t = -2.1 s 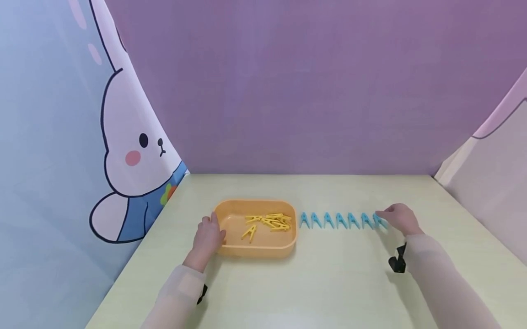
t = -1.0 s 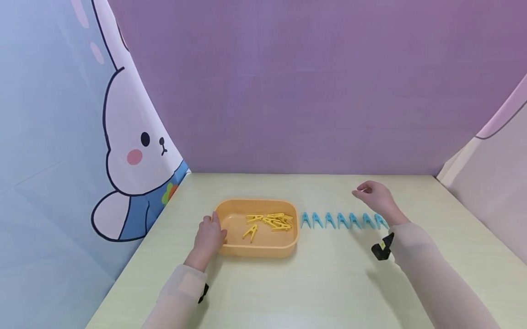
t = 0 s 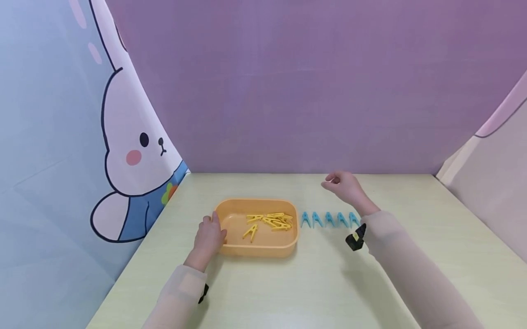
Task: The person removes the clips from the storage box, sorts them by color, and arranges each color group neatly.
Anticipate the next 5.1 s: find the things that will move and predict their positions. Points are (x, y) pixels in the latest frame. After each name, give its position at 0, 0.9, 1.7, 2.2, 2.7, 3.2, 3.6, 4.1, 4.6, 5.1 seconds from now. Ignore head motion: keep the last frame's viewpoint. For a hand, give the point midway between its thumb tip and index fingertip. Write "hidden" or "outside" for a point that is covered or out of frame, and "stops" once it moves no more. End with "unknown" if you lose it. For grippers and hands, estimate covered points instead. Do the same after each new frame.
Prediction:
right hand: (324, 183) (287, 187) (262, 199) (257, 209) (253, 219) (252, 231) (251, 233) (251, 235) stops

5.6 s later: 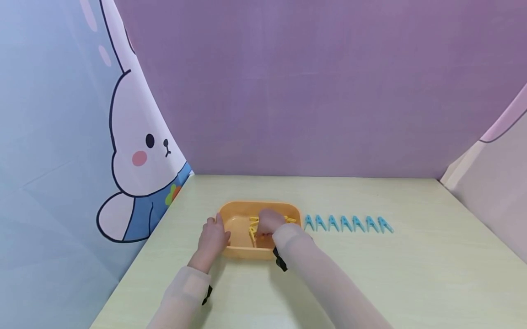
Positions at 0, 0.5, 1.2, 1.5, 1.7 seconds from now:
yellow clothespin: (253, 233) (253, 226) (272, 213) (280, 210) (285, 206)
right hand: (260, 234) (261, 230) (279, 218) (286, 215) (289, 213)

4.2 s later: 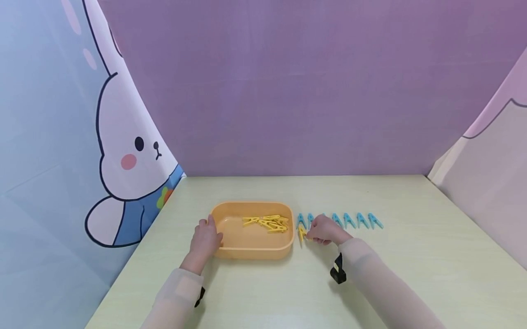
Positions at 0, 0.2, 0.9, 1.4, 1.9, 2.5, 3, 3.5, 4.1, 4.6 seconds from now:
right hand: (309, 238) (309, 241) (308, 245) (308, 235) (303, 221) (286, 214) (279, 214) (277, 218) (279, 214) (279, 218)

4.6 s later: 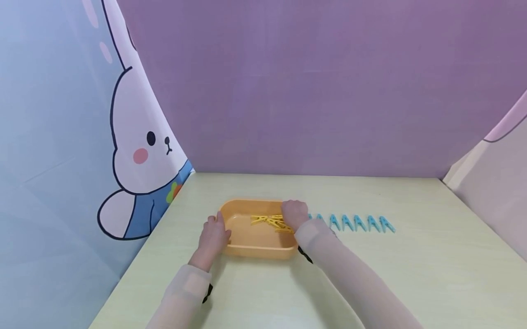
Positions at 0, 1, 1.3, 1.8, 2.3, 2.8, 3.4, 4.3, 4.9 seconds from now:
yellow clothespin: (281, 218) (282, 217) (282, 216) (285, 211) (291, 208) (302, 203) (310, 204) (325, 221) (326, 234)
right hand: (287, 218) (288, 216) (289, 216) (289, 213) (295, 210) (305, 208) (313, 210) (328, 228) (329, 240)

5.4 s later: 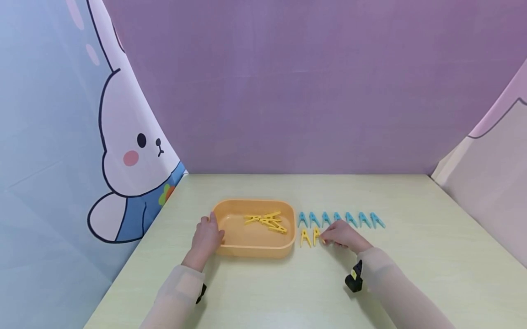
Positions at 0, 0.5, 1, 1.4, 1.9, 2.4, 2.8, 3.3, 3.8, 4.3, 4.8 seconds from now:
right hand: (320, 240) (321, 241) (320, 227) (307, 211) (294, 206) (289, 206) (282, 208) (276, 212) (271, 219) (272, 223) (273, 224)

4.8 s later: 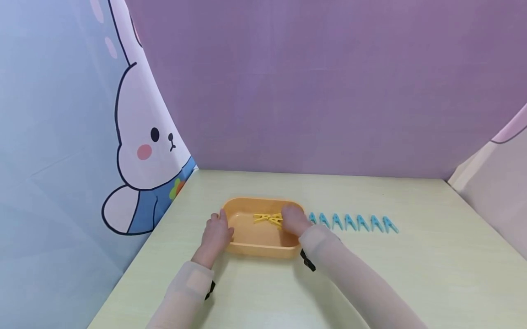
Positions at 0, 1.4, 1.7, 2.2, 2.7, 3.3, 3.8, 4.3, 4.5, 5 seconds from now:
yellow clothespin: (282, 226) (285, 224) (284, 223) (284, 217) (288, 212) (301, 208) (314, 206) (325, 207) (330, 208) (330, 213)
right hand: (283, 224) (284, 223) (284, 223) (281, 219) (282, 214) (295, 208) (309, 207) (322, 210) (325, 211) (330, 214)

